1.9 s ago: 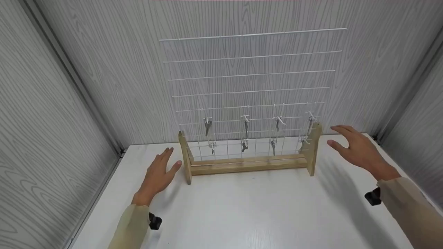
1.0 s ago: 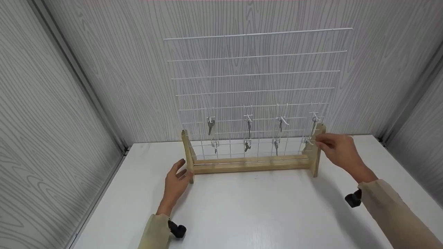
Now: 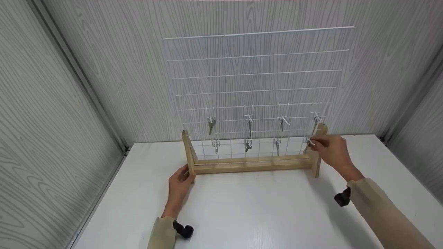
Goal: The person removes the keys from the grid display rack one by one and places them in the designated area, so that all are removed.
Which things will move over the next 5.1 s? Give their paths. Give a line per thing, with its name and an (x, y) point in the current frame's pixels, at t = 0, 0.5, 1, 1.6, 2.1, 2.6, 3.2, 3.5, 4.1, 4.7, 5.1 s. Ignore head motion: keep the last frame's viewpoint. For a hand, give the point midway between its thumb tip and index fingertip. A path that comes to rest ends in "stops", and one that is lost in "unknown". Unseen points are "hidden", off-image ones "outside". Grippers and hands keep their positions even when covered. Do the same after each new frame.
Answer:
small metal key: (307, 147) (309, 149) (312, 151) (314, 153) (309, 157) (299, 158) (275, 160) (263, 162) (242, 174) (228, 188) (223, 193)
right hand: (308, 138) (308, 139) (311, 140) (311, 144) (307, 146) (297, 147) (274, 150) (262, 152) (240, 164) (227, 176) (221, 180)

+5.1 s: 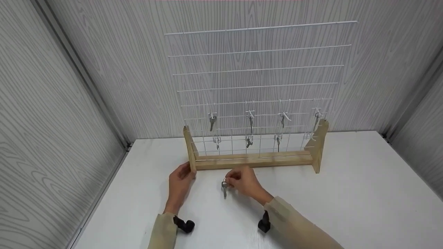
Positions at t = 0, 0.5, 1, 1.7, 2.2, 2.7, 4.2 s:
right hand: (223, 176) (220, 177) (219, 178) (224, 170) (239, 163) (264, 147) (278, 135)

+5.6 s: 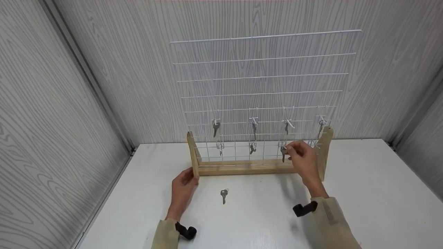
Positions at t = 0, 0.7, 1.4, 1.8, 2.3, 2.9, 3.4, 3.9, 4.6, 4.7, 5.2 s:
small metal key: (283, 152) (284, 154) (285, 155) (279, 157) (266, 163) (247, 173) (238, 181) (233, 190) (233, 195) stops
right hand: (284, 144) (285, 144) (285, 145) (280, 147) (267, 154) (247, 162) (238, 170) (233, 180) (232, 184) stops

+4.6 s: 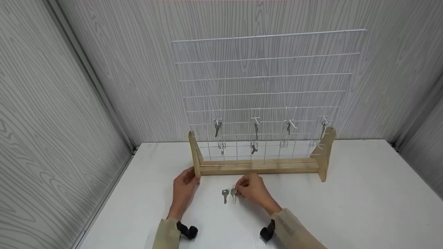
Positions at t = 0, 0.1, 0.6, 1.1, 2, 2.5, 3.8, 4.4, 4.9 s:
right hand: (233, 184) (233, 184) (233, 183) (235, 177) (253, 153) (256, 144) (254, 141) (254, 142) (256, 144)

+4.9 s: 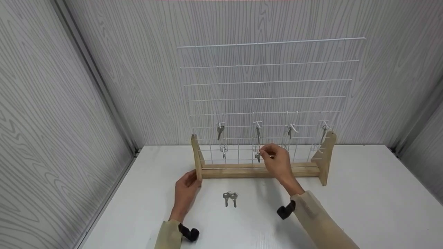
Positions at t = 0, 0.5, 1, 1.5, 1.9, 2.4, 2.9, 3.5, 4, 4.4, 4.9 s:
small metal key: (258, 156) (258, 159) (257, 162) (258, 165) (253, 172) (248, 183) (244, 191) (241, 197) stops
right hand: (257, 148) (257, 150) (257, 151) (257, 155) (252, 162) (247, 172) (242, 180) (240, 187) (239, 187) (239, 188) (239, 180)

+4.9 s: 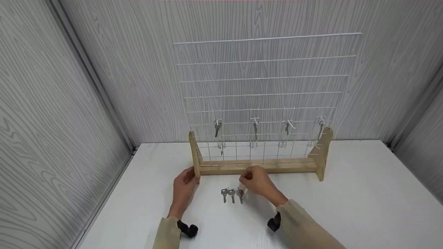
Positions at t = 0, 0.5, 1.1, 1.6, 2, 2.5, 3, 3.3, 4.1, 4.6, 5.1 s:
small metal key: (221, 150) (221, 150) (221, 150) (222, 150) (219, 150) (220, 152) (221, 154) (220, 156) (224, 159) (235, 164) (243, 175)
right hand: (237, 176) (230, 161) (221, 144) (220, 142) (216, 143) (217, 143) (218, 145) (218, 146) (223, 148) (233, 153) (240, 164)

